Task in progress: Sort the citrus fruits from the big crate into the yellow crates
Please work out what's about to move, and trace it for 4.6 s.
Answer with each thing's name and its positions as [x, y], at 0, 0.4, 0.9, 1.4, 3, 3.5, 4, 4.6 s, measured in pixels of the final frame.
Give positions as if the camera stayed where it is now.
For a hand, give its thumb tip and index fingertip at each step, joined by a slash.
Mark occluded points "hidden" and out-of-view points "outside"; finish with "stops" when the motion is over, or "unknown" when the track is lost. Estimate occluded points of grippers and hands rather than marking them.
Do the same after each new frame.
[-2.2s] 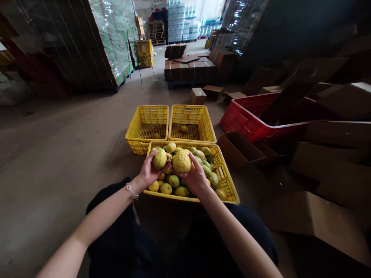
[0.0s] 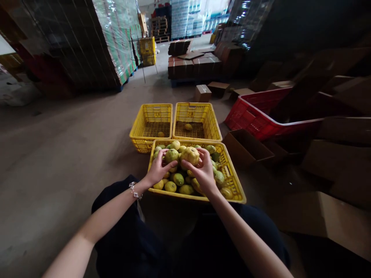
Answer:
large yellow citrus: [190, 158] [188, 159] [187, 162] [192, 164] hidden [202, 123] hidden hidden
left hand: [179, 163]/[170, 151] [174, 157]/[169, 150] [177, 168]/[172, 154] [170, 152]/[172, 150] [160, 186]/[159, 184] [158, 186]/[156, 184] [158, 182]/[156, 178] [164, 169]/[168, 169]
right hand: [182, 162]/[194, 150] [185, 158]/[188, 150] [179, 164]/[183, 154] [194, 151]/[186, 146] unknown

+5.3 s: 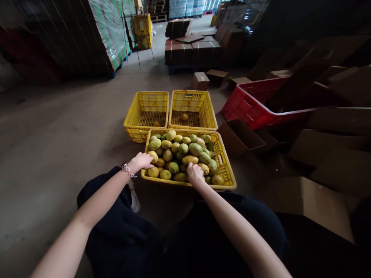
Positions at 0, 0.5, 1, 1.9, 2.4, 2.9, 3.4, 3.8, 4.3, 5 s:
large mottled green-yellow citrus: [195, 171] [195, 155] [224, 140] [209, 140] [195, 139] [191, 139] [188, 138] [184, 143] [182, 150] [186, 143]
bumpy yellow citrus: [190, 160] [190, 160] [190, 160] [200, 160] [167, 135] [159, 136] [165, 140] [161, 145] [161, 148] [162, 135]
left hand: [153, 168]/[152, 165] [159, 167]/[157, 164] [168, 172]/[169, 168] [197, 169]/[196, 160] [166, 136]/[166, 131] [158, 135]/[162, 135] [167, 143]/[169, 135] [165, 152]/[167, 136] [160, 137]/[169, 142] [161, 133]/[164, 134]
right hand: [182, 170]/[184, 166] [191, 158]/[196, 153] [229, 128]/[220, 133] [209, 129]/[206, 132] [190, 144]/[195, 131] unknown

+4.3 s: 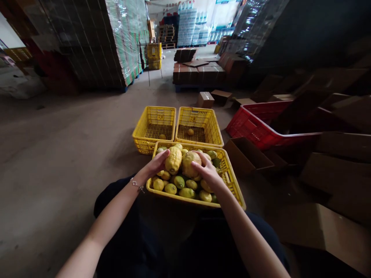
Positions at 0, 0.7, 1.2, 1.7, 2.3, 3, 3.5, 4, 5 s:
bumpy yellow citrus: [173, 160] [173, 148] [174, 157] [172, 155] [174, 156] [172, 155] [172, 155] [174, 155] [167, 157]
left hand: [171, 149]/[177, 155] [171, 146]/[173, 147] [177, 155]/[178, 151] [175, 151]/[175, 150] [176, 154]/[173, 152] [175, 153]/[173, 151] [175, 153]/[173, 151] [178, 155]/[177, 151] [165, 146]/[171, 148]
right hand: [187, 161]/[190, 153] [195, 154]/[195, 152] [193, 157]/[192, 151] [184, 164]/[190, 154] [183, 167]/[185, 155] [183, 171]/[186, 154] [182, 171]/[185, 154] [192, 158]/[188, 155] [193, 154]/[191, 154]

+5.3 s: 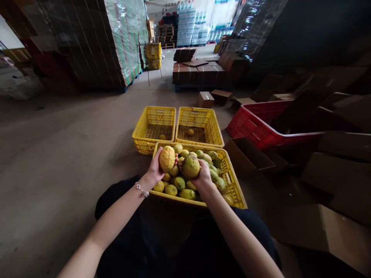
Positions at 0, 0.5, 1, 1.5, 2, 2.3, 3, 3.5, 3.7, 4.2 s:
right hand: [193, 157]/[191, 156] [195, 158]/[194, 156] [198, 159]/[196, 158] [195, 159]/[194, 159] [197, 159]/[195, 158] [196, 160]/[193, 157] [202, 160]/[198, 159] [198, 158]/[193, 157] [197, 158]/[193, 158] [196, 159]/[187, 156]

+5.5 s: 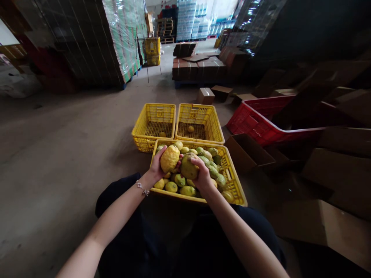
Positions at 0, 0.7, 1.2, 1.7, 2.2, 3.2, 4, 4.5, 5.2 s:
large mottled green-yellow citrus: [190, 166] [188, 166] [189, 166] [189, 163] [190, 161] [174, 169] [171, 149] [171, 149] [169, 154]
bumpy yellow citrus: [170, 158] [169, 158] [169, 159] [165, 155] [166, 158] [180, 150] [197, 150] [191, 152] [195, 158]
left hand: [167, 147]/[179, 148] [166, 147]/[178, 149] [167, 146]/[178, 150] [161, 146]/[170, 143] [161, 149]/[169, 146] [174, 145]/[180, 141] [167, 140]/[172, 134] [166, 141]/[169, 135] [165, 139]/[167, 144]
right hand: [188, 159]/[188, 158] [186, 157]/[186, 158] [187, 160]/[187, 159] [190, 150]/[188, 154] [195, 150]/[190, 151] [168, 177]/[177, 157] [211, 140]/[205, 135] [201, 142]/[196, 138] [203, 147]/[199, 146]

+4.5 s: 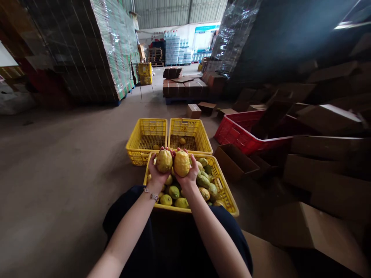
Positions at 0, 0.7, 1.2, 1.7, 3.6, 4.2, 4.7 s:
large mottled green-yellow citrus: [164, 161] [163, 166] [159, 161] [141, 160] [188, 136] stops
bumpy yellow citrus: [182, 163] [186, 169] [180, 166] [162, 157] [145, 142] stops
oblong green citrus: [203, 181] [203, 181] [203, 181] [203, 181] [203, 181] [191, 169] [198, 153]
left hand: [158, 153]/[161, 148] [157, 151]/[159, 156] [153, 155]/[157, 149] [129, 156]/[132, 146] [159, 180]/[156, 178] [147, 188]/[143, 186] [153, 196]/[153, 196]
right hand: [189, 153]/[185, 149] [191, 158]/[187, 156] [182, 157]/[179, 153] [158, 147]/[154, 151] [190, 191]/[189, 187] [191, 179]/[194, 169] [205, 149]/[202, 148]

